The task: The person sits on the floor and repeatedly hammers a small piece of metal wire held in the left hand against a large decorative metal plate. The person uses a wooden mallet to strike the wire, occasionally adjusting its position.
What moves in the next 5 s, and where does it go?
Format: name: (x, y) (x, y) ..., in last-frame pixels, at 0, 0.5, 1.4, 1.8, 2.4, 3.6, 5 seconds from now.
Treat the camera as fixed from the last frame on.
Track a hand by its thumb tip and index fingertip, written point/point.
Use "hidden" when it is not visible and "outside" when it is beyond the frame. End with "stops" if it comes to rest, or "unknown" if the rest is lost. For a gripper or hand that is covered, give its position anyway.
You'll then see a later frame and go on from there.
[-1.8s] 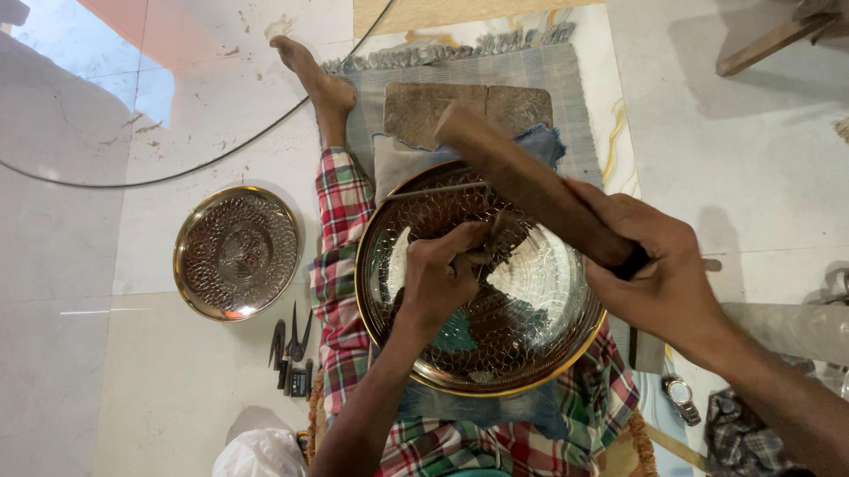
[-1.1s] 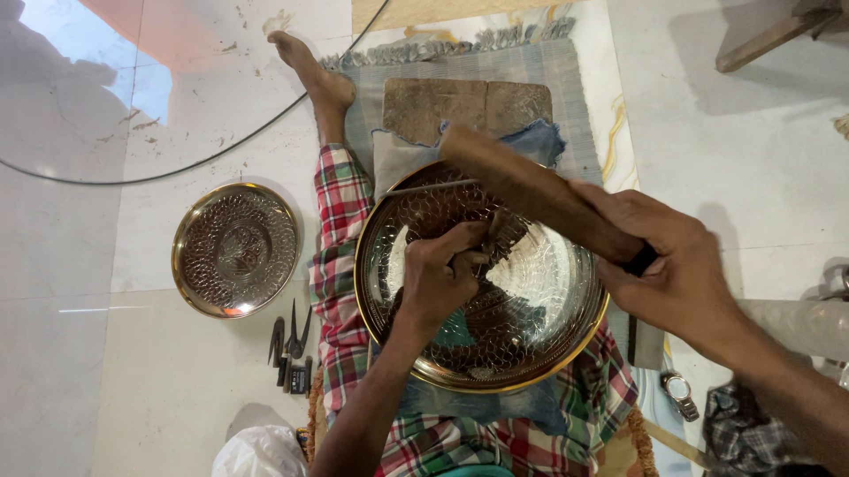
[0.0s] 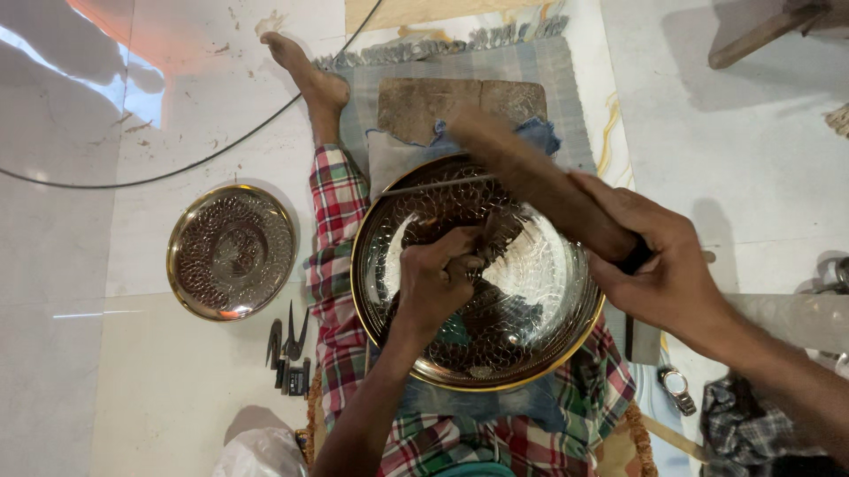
wooden mallet: (549, 188) (538, 220) (554, 192) (552, 179) (541, 173) (531, 215) (551, 210)
left hand: (460, 254)/(484, 231) (460, 256)/(481, 236) (454, 250)/(470, 222) (455, 250)/(474, 222) (455, 246)/(476, 221) (454, 249)/(469, 226) (467, 242)/(477, 215)
right hand: (587, 257)/(561, 168) (597, 267)/(571, 188) (588, 269)/(583, 193) (594, 257)/(586, 178) (584, 257)/(555, 174) (589, 270)/(562, 191) (606, 272)/(586, 200)

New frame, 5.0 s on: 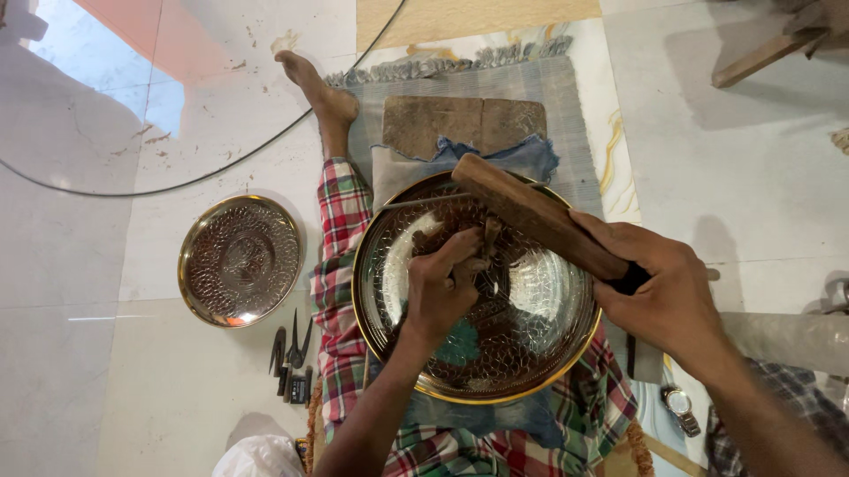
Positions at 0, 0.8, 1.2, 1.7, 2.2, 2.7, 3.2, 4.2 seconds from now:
wooden mallet: (547, 223) (546, 204) (542, 224) (554, 200) (545, 236) (539, 251) (566, 207) (544, 251)
small metal chisel: (488, 242) (491, 245) (491, 246) (492, 248) (492, 256) (482, 268) (483, 253) (487, 266)
left hand: (466, 253)/(476, 227) (464, 259)/(487, 236) (464, 266)/(485, 238) (464, 266)/(488, 244) (464, 268)/(487, 250) (461, 276)/(484, 257) (462, 267)/(479, 250) (462, 274)/(484, 254)
right hand: (600, 285)/(580, 214) (602, 290)/(571, 208) (586, 283)/(551, 206) (582, 281)/(561, 195) (586, 285)/(557, 204) (579, 295)/(552, 222) (583, 283)/(595, 211) (589, 294)/(576, 226)

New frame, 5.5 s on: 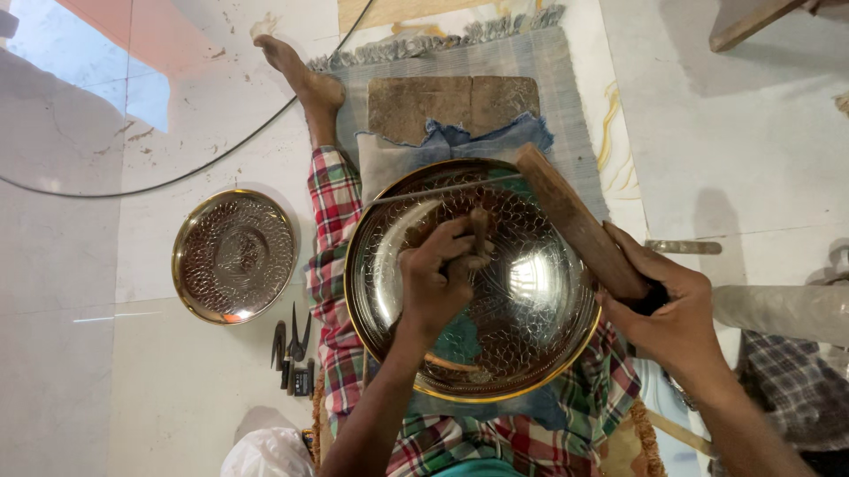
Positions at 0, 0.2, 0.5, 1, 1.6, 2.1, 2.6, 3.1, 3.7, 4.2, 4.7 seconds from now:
wooden mallet: (586, 227) (585, 224) (569, 204) (538, 230) (539, 229) (560, 192) (538, 230) (557, 202) (536, 228) (567, 240) (595, 347)
small metal chisel: (479, 232) (488, 234) (491, 239) (484, 253) (489, 253) (492, 247) (488, 256) (489, 247) (489, 255) (493, 258) (329, 239)
left hand: (469, 244)/(481, 228) (473, 248)/(485, 227) (463, 249)/(484, 229) (462, 253)/(484, 239) (461, 261)/(487, 233) (464, 261)/(488, 243) (462, 272)/(485, 246) (462, 260)/(484, 245) (465, 260)/(487, 240) (471, 262)/(489, 247) (339, 257)/(343, 244)
right hand: (601, 300)/(607, 231) (606, 294)/(613, 228) (608, 274)/(598, 202) (598, 276)/(558, 206) (591, 278)/(561, 202) (595, 273)/(572, 194) (602, 277)/(569, 198) (592, 271)/(586, 195) (596, 271)/(564, 201) (623, 291)/(595, 225) (555, 393)/(569, 393)

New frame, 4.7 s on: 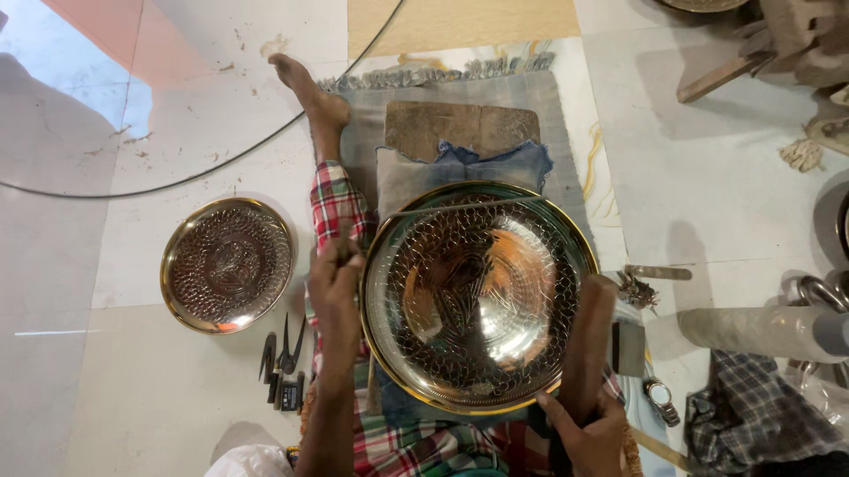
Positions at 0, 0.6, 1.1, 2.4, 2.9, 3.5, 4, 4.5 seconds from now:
wooden mallet: (585, 358) (596, 327) (589, 194) (589, 332) (631, 298) (580, 356) (569, 366) (569, 366)
large engraved metal plate: (479, 297) (475, 287) (469, 295) (463, 301) (467, 290) (458, 284) stops
small metal chisel: (345, 241) (353, 260) (351, 271) (365, 219) (330, 272) (286, 370) hidden hidden
left hand: (354, 259)/(358, 247) (379, 268)/(372, 264) (376, 279)/(378, 271) (375, 222)/(378, 238) (335, 268)/(340, 256) (284, 377)/(277, 358) (299, 366)/(294, 362) (303, 369)/(297, 358)
right hand: (548, 402)/(561, 403) (561, 364)/(570, 355) (541, 220)/(551, 213) (552, 351)/(561, 358) (580, 319)/(589, 320) (535, 324)/(546, 299) (536, 344)/(544, 319) (539, 378)/(529, 361)

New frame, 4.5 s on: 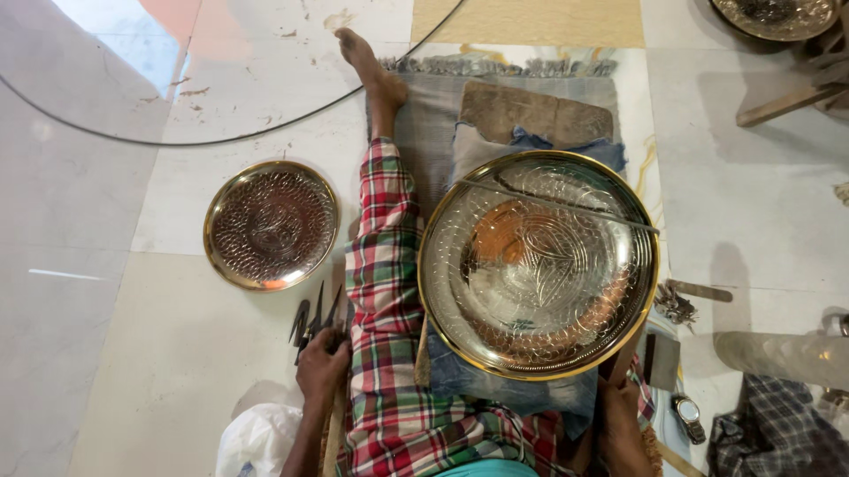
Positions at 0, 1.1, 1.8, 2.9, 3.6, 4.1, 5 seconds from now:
wooden mallet: (624, 364) (660, 370) (592, 241) (627, 287) (586, 284) (575, 230) (579, 245)
thin metal punch: (332, 341) (498, 210) (503, 218) (523, 234) (512, 233) (477, 237) (511, 233)
left hand: (351, 334)/(344, 323) (488, 228)/(504, 186) (480, 223)/(504, 205) (492, 240)/(532, 228) (485, 243)/(521, 225) (468, 238)/(480, 215) (482, 243)/(514, 224)
right hand: (591, 373)/(580, 355) (611, 401)/(631, 373) (620, 310)/(629, 237) (614, 344)/(651, 294) (615, 352)/(622, 290) (648, 279)/(576, 223) (618, 309)/(608, 246)

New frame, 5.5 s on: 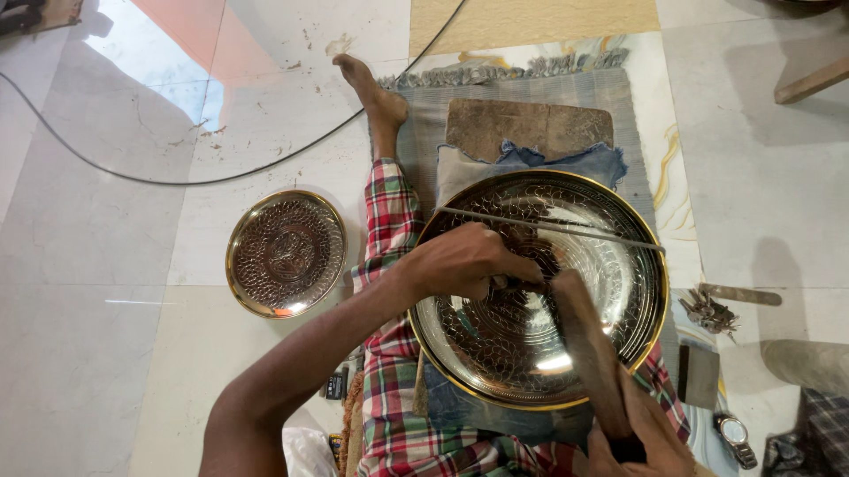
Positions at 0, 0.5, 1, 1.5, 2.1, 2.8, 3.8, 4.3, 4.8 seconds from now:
wooden mallet: (594, 364) (589, 269) (555, 215) (565, 270) (608, 210) (578, 277) (606, 367) (600, 270) (587, 311)
thin metal punch: (536, 280) (507, 255) (477, 261) (481, 266) (485, 264) (502, 268) (512, 270) (495, 261) (505, 271)
left hand: (490, 271)/(547, 278) (482, 266)/(508, 248) (459, 276)/(471, 243) (473, 271)/(486, 254) (469, 270)/(480, 245) (479, 266)/(509, 253) (478, 277)/(521, 263) (470, 269)/(497, 248) (481, 275)/(513, 263)
right hand: (594, 424)/(623, 368) (635, 335)/(632, 266) (619, 272)/(580, 181) (630, 332)/(577, 259) (630, 293)/(643, 213) (628, 342)/(609, 267) (601, 427)/(631, 374) (631, 343)/(639, 269) (645, 386)/(626, 313)

